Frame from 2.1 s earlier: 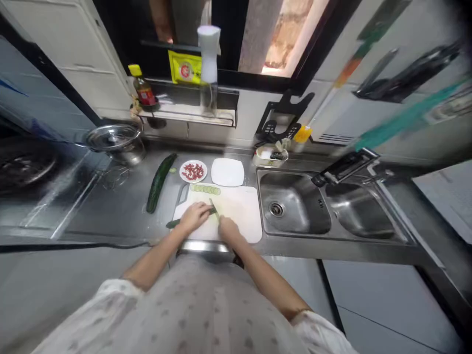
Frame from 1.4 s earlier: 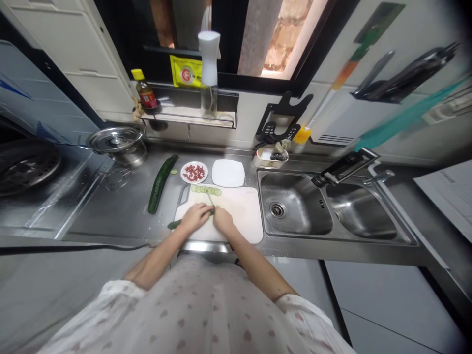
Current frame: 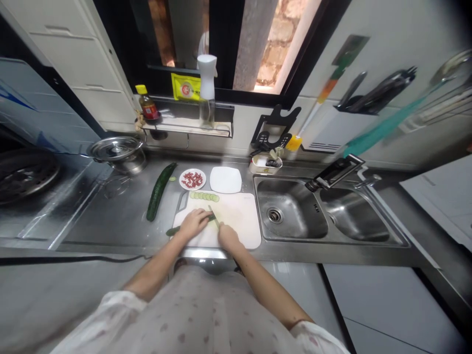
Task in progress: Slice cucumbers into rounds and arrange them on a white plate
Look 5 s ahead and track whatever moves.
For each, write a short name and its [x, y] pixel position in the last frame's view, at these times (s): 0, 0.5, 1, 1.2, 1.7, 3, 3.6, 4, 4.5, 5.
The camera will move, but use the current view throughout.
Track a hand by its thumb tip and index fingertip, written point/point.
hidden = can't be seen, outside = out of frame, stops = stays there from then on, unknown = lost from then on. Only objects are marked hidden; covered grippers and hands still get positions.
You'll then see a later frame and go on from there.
kitchen knife with black handle: [217, 221] [227, 227] [239, 225] [240, 225] [238, 228] [243, 226] [239, 222] [239, 222] [241, 217] [239, 217]
partly sliced cucumber: [190, 224] [190, 224] [189, 225] [189, 225] [189, 225] [189, 225] [192, 223] [190, 218] [169, 212] [169, 211]
round cucumber slice: hidden hidden [227, 219] [228, 219] [225, 213] [219, 198] stops
left hand: [207, 219]/[213, 214] [207, 218]/[210, 212] [220, 212]/[221, 208] [228, 220]/[227, 218] [224, 212]/[222, 212] [211, 208]/[210, 206] [199, 226]/[203, 216] [196, 219]/[196, 209] [178, 207]/[172, 202] [178, 205]/[172, 203]
right hand: [223, 231]/[219, 229] [234, 237]/[231, 235] [244, 229]/[239, 220] [244, 228]/[239, 219] [244, 231]/[240, 222] [250, 232]/[246, 222] [247, 226]/[243, 222] [246, 227]/[243, 224] [245, 224]/[243, 227] [243, 224]/[242, 226]

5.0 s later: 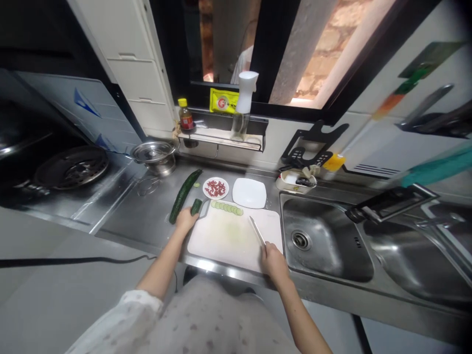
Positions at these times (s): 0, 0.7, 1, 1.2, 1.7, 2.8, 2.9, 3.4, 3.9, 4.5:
kitchen knife with black handle: [260, 238] [259, 237] [260, 237] [259, 237] [259, 236] [240, 244] [240, 244] [240, 244] [240, 242] [237, 240]
round cucumber slice: [240, 212] [240, 212] [240, 212] [240, 213] [234, 223] [225, 228] stops
left hand: [198, 214]/[193, 210] [227, 217]/[226, 212] [239, 214]/[237, 213] [238, 214]/[237, 213] [231, 219]/[234, 218] [221, 223]/[221, 220] stops
right hand: [264, 247]/[263, 248] [264, 247]/[263, 249] [265, 247]/[263, 250] [265, 248]/[263, 249] [265, 247]/[263, 249] [249, 256]/[246, 254] [249, 256]/[246, 254] [250, 256]/[246, 254] [251, 255]/[246, 253] [246, 252]/[242, 251]

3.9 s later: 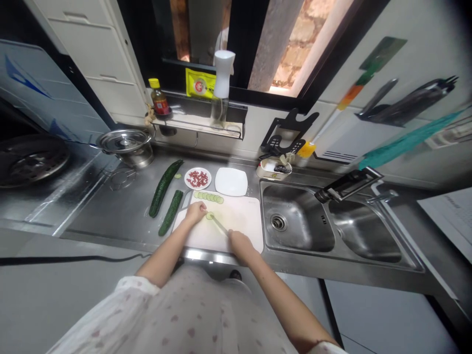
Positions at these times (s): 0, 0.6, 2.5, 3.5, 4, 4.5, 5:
kitchen knife with black handle: [223, 228] [221, 226] [226, 232] [243, 227] stops
round cucumber slice: [209, 215] [209, 216] [210, 216] [201, 206] [196, 206] stops
left hand: [205, 212]/[205, 209] [205, 212]/[205, 209] [205, 211]/[206, 210] [199, 204]/[198, 205] [193, 203]/[194, 204] [216, 201]/[217, 199] [220, 199]/[221, 200]
right hand: [234, 239]/[230, 237] [229, 236]/[226, 236] [236, 242]/[232, 241] [247, 234]/[245, 236] stops

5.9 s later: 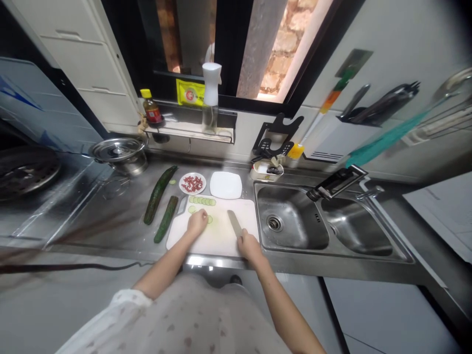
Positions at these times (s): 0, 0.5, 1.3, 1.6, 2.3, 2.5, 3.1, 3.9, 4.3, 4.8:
kitchen knife with black handle: [237, 228] [223, 233] [220, 232] [218, 229] [218, 230] [217, 229] [216, 226] [217, 227] [226, 237] [229, 242]
right hand: [241, 237]/[241, 235] [233, 245]/[229, 240] [230, 243]/[225, 239] [227, 239]/[223, 237] [227, 239]/[222, 236] [226, 238]/[221, 235] [225, 232]/[222, 231] [227, 236]/[223, 234] [232, 245]/[229, 241] [230, 242]/[228, 236]

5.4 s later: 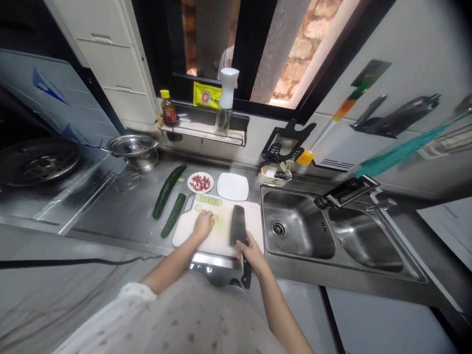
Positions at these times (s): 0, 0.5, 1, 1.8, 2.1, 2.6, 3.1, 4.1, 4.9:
kitchen knife with black handle: [240, 235] [250, 237] [252, 233] [251, 236] [251, 238] [249, 238] [236, 236] [231, 239] [230, 239]
round cucumber slice: [215, 218] [209, 214] [200, 211] hidden hidden hidden [200, 206] stops
round cucumber slice: [219, 202] [219, 202] [219, 202] [219, 202] [220, 201] [217, 207] [216, 214] stops
left hand: [212, 218]/[212, 218] [208, 213]/[206, 214] [194, 210]/[196, 208] [214, 206]/[216, 201] [218, 203]/[219, 203] [215, 206]/[217, 203] [212, 214]/[212, 215] stops
right hand: [235, 239]/[238, 230] [247, 240]/[249, 239] [249, 242]/[250, 239] [251, 241]/[251, 250] [252, 244]/[252, 252] [250, 245]/[249, 253] [240, 244]/[240, 251] [237, 249]/[239, 252] [237, 252]/[238, 253]

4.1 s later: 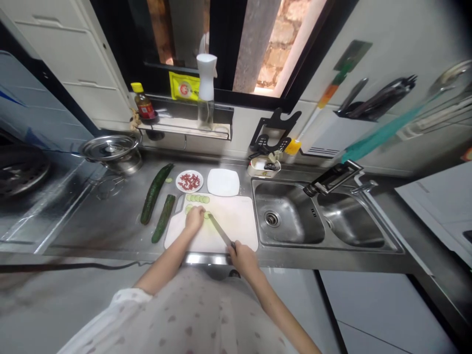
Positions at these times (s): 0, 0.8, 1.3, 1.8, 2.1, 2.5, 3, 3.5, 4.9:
kitchen knife with black handle: [224, 236] [223, 236] [221, 233] [220, 232] [223, 236] [220, 233] [221, 233] [221, 231] [234, 230]
right hand: [232, 246]/[234, 248] [231, 248]/[233, 249] [230, 245]/[230, 246] [229, 244]/[229, 245] [231, 249]/[233, 249] [229, 244]/[230, 246] [230, 245]/[229, 246] [229, 244]/[229, 244] [240, 241]/[241, 243]

